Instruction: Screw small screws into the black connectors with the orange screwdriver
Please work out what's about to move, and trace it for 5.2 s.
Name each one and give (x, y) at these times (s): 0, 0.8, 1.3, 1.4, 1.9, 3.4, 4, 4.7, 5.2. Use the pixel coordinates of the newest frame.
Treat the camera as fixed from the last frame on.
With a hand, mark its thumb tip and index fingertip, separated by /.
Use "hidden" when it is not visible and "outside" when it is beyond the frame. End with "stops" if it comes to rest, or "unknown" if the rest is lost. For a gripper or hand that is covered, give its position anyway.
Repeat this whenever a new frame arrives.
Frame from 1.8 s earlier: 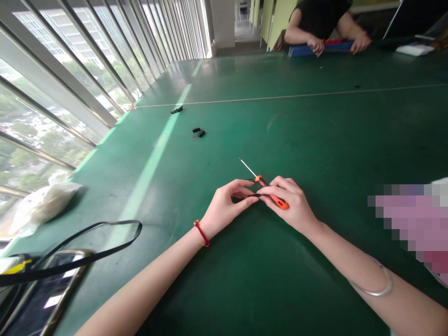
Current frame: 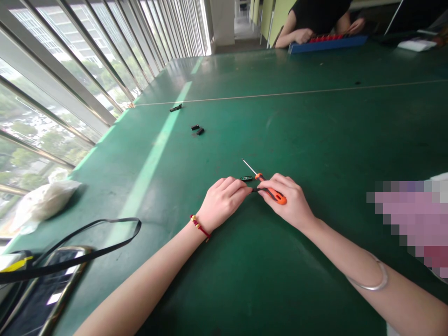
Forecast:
orange and black screwdriver: (267, 186) (268, 184) (264, 188) (271, 182) (274, 179) (268, 185) (270, 185) (272, 180) (273, 180)
small flat black connector: (257, 189) (248, 196) (256, 193) (259, 187) (263, 181) (261, 188) (257, 187) (246, 178) (246, 178)
left hand: (248, 194)/(250, 191) (248, 194)/(250, 196) (253, 194)/(254, 192) (252, 192)/(253, 187) (257, 194)/(256, 195) (253, 191)/(251, 191) (251, 191)/(254, 189) (245, 182)/(245, 181) (245, 180)/(245, 179)
right hand: (262, 191)/(259, 190) (263, 192)/(256, 187) (260, 195)/(257, 192) (265, 189)/(261, 186) (268, 185)/(265, 181) (262, 191)/(260, 189) (264, 190)/(262, 188) (267, 188)/(262, 183) (268, 188)/(262, 182)

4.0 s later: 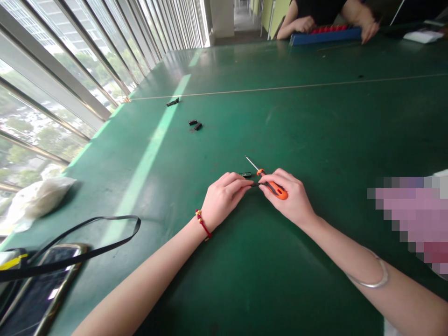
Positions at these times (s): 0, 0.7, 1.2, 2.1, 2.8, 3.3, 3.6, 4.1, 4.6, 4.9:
orange and black screwdriver: (269, 181) (271, 177) (271, 177) (281, 194) (284, 192) (287, 183) (284, 186) (283, 194) (282, 188) (282, 189)
small flat black connector: (255, 184) (244, 174) stops
left hand: (249, 188)/(252, 185) (243, 178)/(243, 178) (243, 176)/(243, 175) stops
right hand: (263, 187)/(260, 185) (265, 185)/(260, 179) (266, 184)/(261, 179) (275, 194)/(272, 197) (274, 192)/(277, 180) (278, 194)/(289, 174) (277, 194)/(287, 175) (273, 195)/(274, 182) (273, 195)/(281, 176) (273, 195)/(278, 180)

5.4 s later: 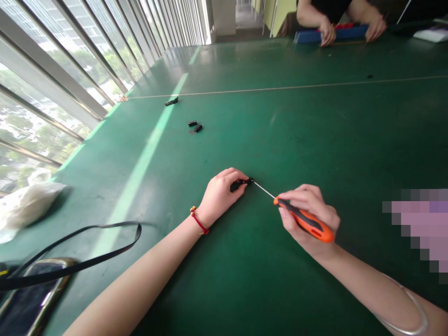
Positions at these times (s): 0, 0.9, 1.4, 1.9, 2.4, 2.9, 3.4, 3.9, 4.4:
orange and black screwdriver: (295, 212) (297, 205) (296, 205) (295, 211) (297, 203) (295, 205) (296, 210) (297, 203) (294, 206)
right hand: (279, 209)/(284, 195) (283, 206)/(294, 188) (281, 206)/(294, 190) (279, 208)/(286, 193) (282, 208)/(302, 184) (282, 207)/(298, 187) (281, 208)/(287, 194) (283, 206)/(293, 192) (282, 207)/(290, 188)

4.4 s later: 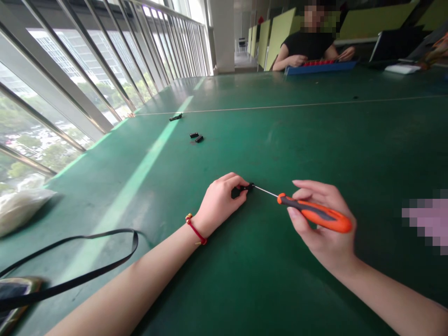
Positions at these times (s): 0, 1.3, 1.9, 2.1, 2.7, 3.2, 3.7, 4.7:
orange and black screwdriver: (302, 206) (296, 221) (296, 220) (297, 213) (295, 212) (296, 213) (295, 203) (290, 203)
left hand: (243, 191)/(250, 188) (244, 193)/(250, 192) (244, 193)/(250, 192) (244, 193)/(250, 192) (244, 193)/(249, 191) (244, 193)/(248, 191) (245, 189)/(248, 185) (249, 185)/(248, 184)
right hand: (288, 209)/(295, 186) (283, 220)/(282, 219) (284, 219)/(280, 216) (285, 215)/(292, 199) (282, 220)/(291, 199) (282, 217)/(286, 202) (283, 201)/(282, 201) (279, 204)/(278, 202)

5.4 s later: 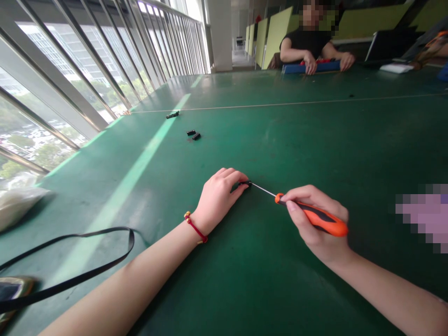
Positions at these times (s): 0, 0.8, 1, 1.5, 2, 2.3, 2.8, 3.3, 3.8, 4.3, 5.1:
orange and black screwdriver: (298, 207) (301, 209) (301, 196) (306, 208) (301, 199) (296, 200) (287, 197) (286, 199) (281, 200) stops
small flat black connector: (246, 183) (247, 186) (249, 186) (248, 186) (250, 195) (254, 201) (257, 196) (265, 197) stops
left hand: (247, 185)/(247, 185) (248, 187)/(250, 186) (248, 188)/(250, 187) (248, 187)/(251, 185) (250, 196)/(256, 194) (254, 203)/(260, 203) (259, 200)/(260, 197) (251, 191)/(250, 191) (247, 199)/(242, 203) (245, 199)/(241, 204) (259, 198)/(256, 202)
right hand: (288, 203)/(285, 205) (285, 204)/(289, 195) (286, 204)/(301, 187) (293, 201)/(290, 203) (291, 193)/(290, 197) (285, 197)/(284, 197) (274, 204)/(269, 197) (273, 204)/(270, 200) stops

